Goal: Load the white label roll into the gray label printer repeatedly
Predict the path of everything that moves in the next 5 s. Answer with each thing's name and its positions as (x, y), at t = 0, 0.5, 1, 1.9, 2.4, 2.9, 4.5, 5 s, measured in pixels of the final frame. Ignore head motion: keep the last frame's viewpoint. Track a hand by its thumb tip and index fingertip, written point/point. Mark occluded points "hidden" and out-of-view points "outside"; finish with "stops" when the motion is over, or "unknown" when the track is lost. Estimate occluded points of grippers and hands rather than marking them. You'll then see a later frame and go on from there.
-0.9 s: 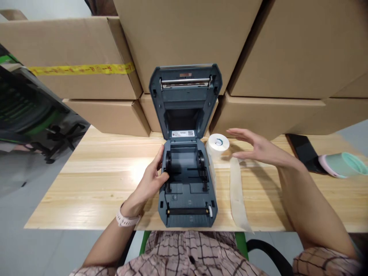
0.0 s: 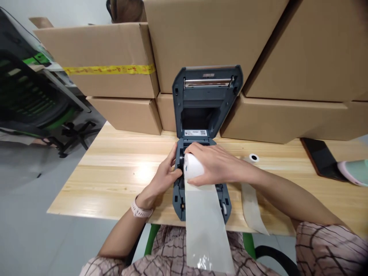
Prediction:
gray label printer: (201, 144) (200, 143) (200, 144) (203, 146) (205, 176) (202, 174) stops
left hand: (182, 171)/(178, 141) (184, 170)/(179, 142) (187, 170)/(178, 142) (196, 210)/(172, 167) (180, 222)/(184, 192) (183, 213)/(192, 197) (190, 221)/(168, 182) (193, 222)/(169, 180)
right hand: (193, 179)/(189, 160) (192, 190)/(184, 167) (202, 217)/(192, 194) (253, 66)/(227, 59) (237, 224)/(214, 194) (220, 203)/(221, 189) (220, 223)/(230, 188) (219, 225)/(233, 187)

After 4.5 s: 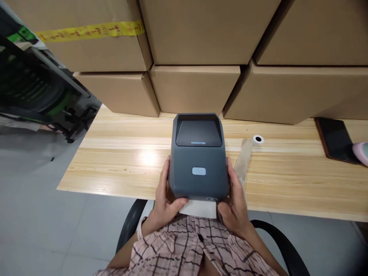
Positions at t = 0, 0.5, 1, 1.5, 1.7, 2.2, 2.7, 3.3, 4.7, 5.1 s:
gray label printer: (198, 157) (198, 158) (202, 148) (198, 125) stops
small narrow white label roll: (258, 140) (258, 140) (258, 140) (258, 140) (258, 140) (258, 140) (258, 140) (258, 140) (191, 150) (192, 150)
large wide white label roll: (195, 144) (195, 144) (195, 144) (195, 144) (195, 144) (192, 144) (262, 112) (233, 123) stops
left hand: (185, 199)/(164, 164) (188, 200)/(166, 162) (167, 174)/(163, 134) (181, 152)/(174, 124) (178, 152)/(175, 127) (174, 154)/(178, 131) (174, 153)/(178, 129) (175, 152)/(178, 130) (180, 151)/(178, 130) (184, 151)/(179, 131)
right hand: (214, 201)/(227, 169) (213, 203)/(230, 168) (224, 182)/(263, 120) (213, 62)/outside (206, 101)/(258, 21) (192, 154)/(177, 124) (245, 124)/(261, 79) (262, 141)/(251, 115) (214, 220)/(194, 185) (208, 193)/(189, 184)

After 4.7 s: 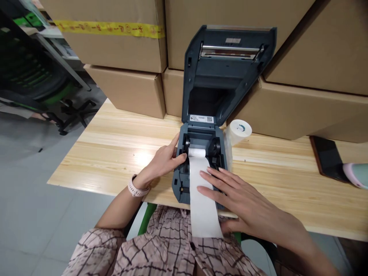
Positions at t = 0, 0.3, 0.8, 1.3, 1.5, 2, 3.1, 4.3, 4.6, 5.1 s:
gray label printer: (204, 132) (204, 131) (207, 129) (209, 151) (211, 169) (205, 161) (207, 164) (210, 159) (212, 141) (205, 131)
left hand: (185, 154)/(184, 133) (189, 154)/(185, 134) (186, 147)/(185, 134) (162, 128)/(169, 123) (144, 147)/(157, 134) (186, 198)/(200, 188) (195, 210)/(176, 226) (159, 190)/(163, 154) (182, 137)/(176, 110) (193, 151)/(185, 124)
right hand: (215, 227)/(198, 189) (211, 199)/(192, 188) (246, 254)/(229, 199) unknown

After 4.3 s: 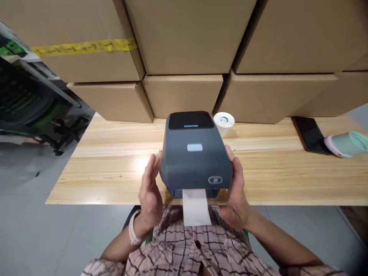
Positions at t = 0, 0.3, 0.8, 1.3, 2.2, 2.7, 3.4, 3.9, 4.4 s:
gray label printer: (194, 153) (192, 136) (192, 129) (192, 128) (189, 131) (190, 132) (191, 127) stops
small narrow white label roll: (189, 151) (189, 151) (189, 151) (186, 151) (236, 138) stops
large wide white label roll: (223, 123) (223, 123) (223, 123) (223, 123) (223, 123) (221, 124) (188, 146) stops
left hand: (149, 189)/(150, 156) (167, 138)/(158, 113) (181, 149)/(172, 125) (177, 153)/(173, 125) (177, 153)/(174, 125) (174, 154)/(175, 125) (173, 155)/(175, 124) (173, 154)/(175, 125) (175, 152)/(171, 123)
right hand: (217, 212)/(236, 157) (205, 131)/(248, 69) (198, 115)/(191, 110) (188, 150)/(188, 150) (235, 143)/(236, 135) (224, 134)/(221, 111) (189, 157)/(183, 141) (186, 162)/(176, 145) (206, 225)/(186, 187)

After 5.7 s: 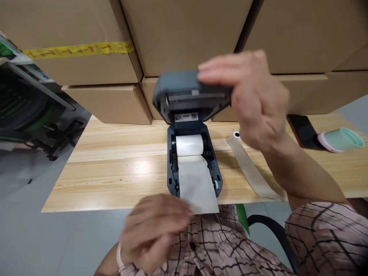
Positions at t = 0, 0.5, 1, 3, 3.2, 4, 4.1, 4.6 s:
gray label printer: (193, 132) (193, 156) (193, 155) (197, 152) (196, 144) (192, 124) stops
large wide white label roll: (189, 145) (189, 145) (189, 145) (189, 145) (189, 145) (187, 146) (187, 146) (236, 120)
left hand: (196, 240)/(216, 220) (182, 182)/(165, 149) (181, 186)/(166, 154) (173, 197)/(162, 151) (169, 154)/(158, 120) (173, 155)/(167, 130) stops
right hand: (234, 80)/(197, 79) (219, 196)/(203, 178) unknown

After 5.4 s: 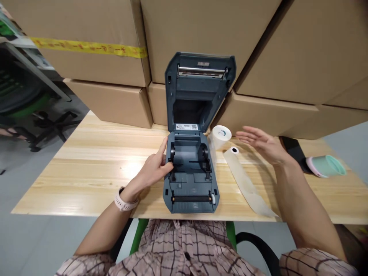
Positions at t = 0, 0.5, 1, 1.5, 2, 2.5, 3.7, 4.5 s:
gray label printer: (191, 138) (192, 137) (192, 138) (192, 137) (192, 137) (195, 163) (190, 174) (190, 174)
small narrow white label roll: (234, 152) (233, 163) (186, 166) (188, 165) (188, 166) (188, 166) hidden hidden
left hand: (170, 164)/(168, 136) (169, 163)/(167, 136) (170, 164)/(167, 136) (178, 161)/(168, 137) (175, 156)/(168, 137) (157, 138)/(164, 140) (172, 240)/(179, 243) (192, 219)/(182, 230)
right hand: (247, 140)/(240, 129) (230, 171)/(218, 161) (191, 188)/(184, 170) (190, 211)/(184, 198) (245, 159)/(246, 131) (303, 152)/(223, 128) (222, 218)/(199, 205) (204, 206)/(196, 195)

